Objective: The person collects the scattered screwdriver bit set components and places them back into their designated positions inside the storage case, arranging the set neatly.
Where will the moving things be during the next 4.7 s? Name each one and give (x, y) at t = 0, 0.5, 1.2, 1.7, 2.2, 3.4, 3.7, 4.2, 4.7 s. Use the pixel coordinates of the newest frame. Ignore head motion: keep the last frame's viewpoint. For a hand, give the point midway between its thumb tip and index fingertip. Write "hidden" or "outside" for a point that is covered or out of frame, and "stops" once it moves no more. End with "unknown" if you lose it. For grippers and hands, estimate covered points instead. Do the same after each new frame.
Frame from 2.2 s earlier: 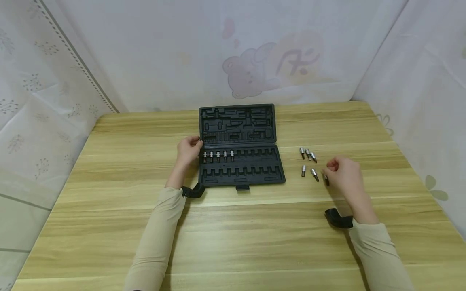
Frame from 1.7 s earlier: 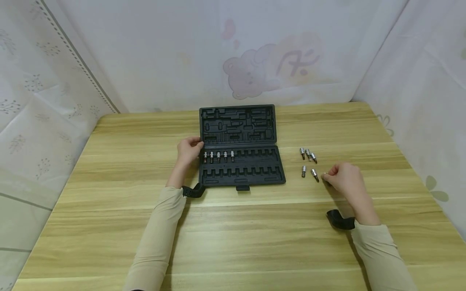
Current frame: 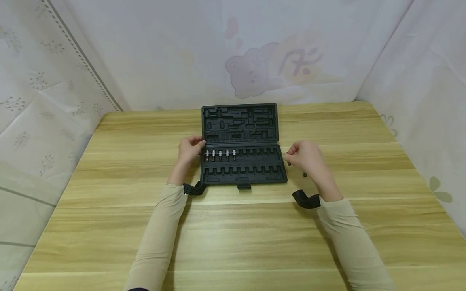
silver and black socket bit: (288, 161) (280, 158) (262, 155) (250, 153) (242, 154) stops
right hand: (296, 157) (289, 155) (271, 152) (258, 151) (250, 152) (252, 151) (253, 147) (251, 153) (256, 146)

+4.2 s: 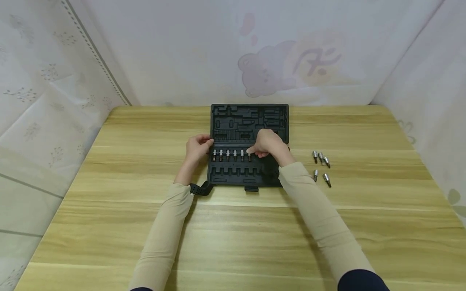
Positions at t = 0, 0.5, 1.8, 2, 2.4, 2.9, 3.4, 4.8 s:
right hand: (260, 154) (266, 147) (298, 151) (304, 152) (317, 158) (332, 166) (338, 175) (335, 176)

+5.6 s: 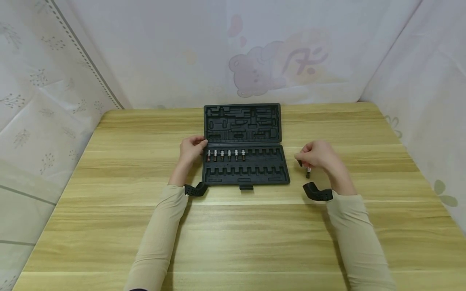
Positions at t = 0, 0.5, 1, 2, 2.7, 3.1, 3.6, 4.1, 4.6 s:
silver and black socket bit: (299, 161) (289, 156) (279, 154) (263, 155) (253, 154) stops
right hand: (309, 159) (297, 154) (288, 153) (271, 153) (260, 152) (259, 152) (260, 152) (261, 148) (261, 144)

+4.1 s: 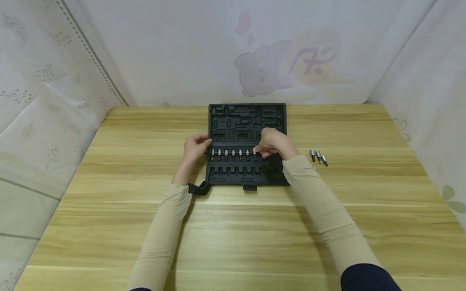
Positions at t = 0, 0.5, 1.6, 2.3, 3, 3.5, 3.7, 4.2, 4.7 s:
right hand: (265, 148) (266, 144) (267, 148) (265, 152) (273, 143) (284, 146) (292, 149) (311, 157) (324, 170)

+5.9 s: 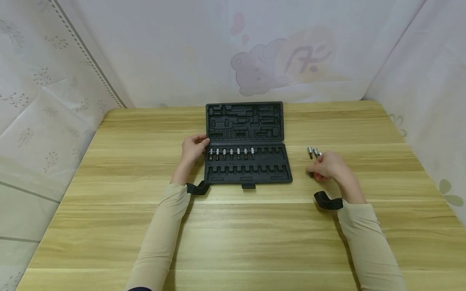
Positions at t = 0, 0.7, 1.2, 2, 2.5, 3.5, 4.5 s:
silver and black socket bit: (311, 172) (300, 161) (284, 154) (270, 151) (264, 151) (260, 153) (260, 153)
right hand: (320, 173) (310, 161) (294, 154) (278, 151) (272, 150) stops

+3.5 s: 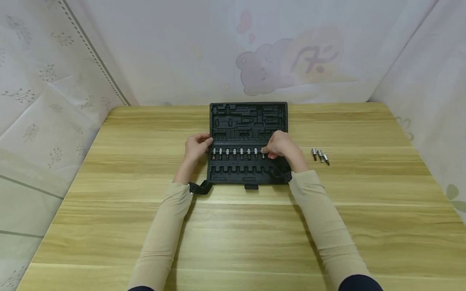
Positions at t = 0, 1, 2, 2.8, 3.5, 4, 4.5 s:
right hand: (273, 153) (276, 151) (288, 150) (312, 151) (332, 152) (337, 157) (336, 159)

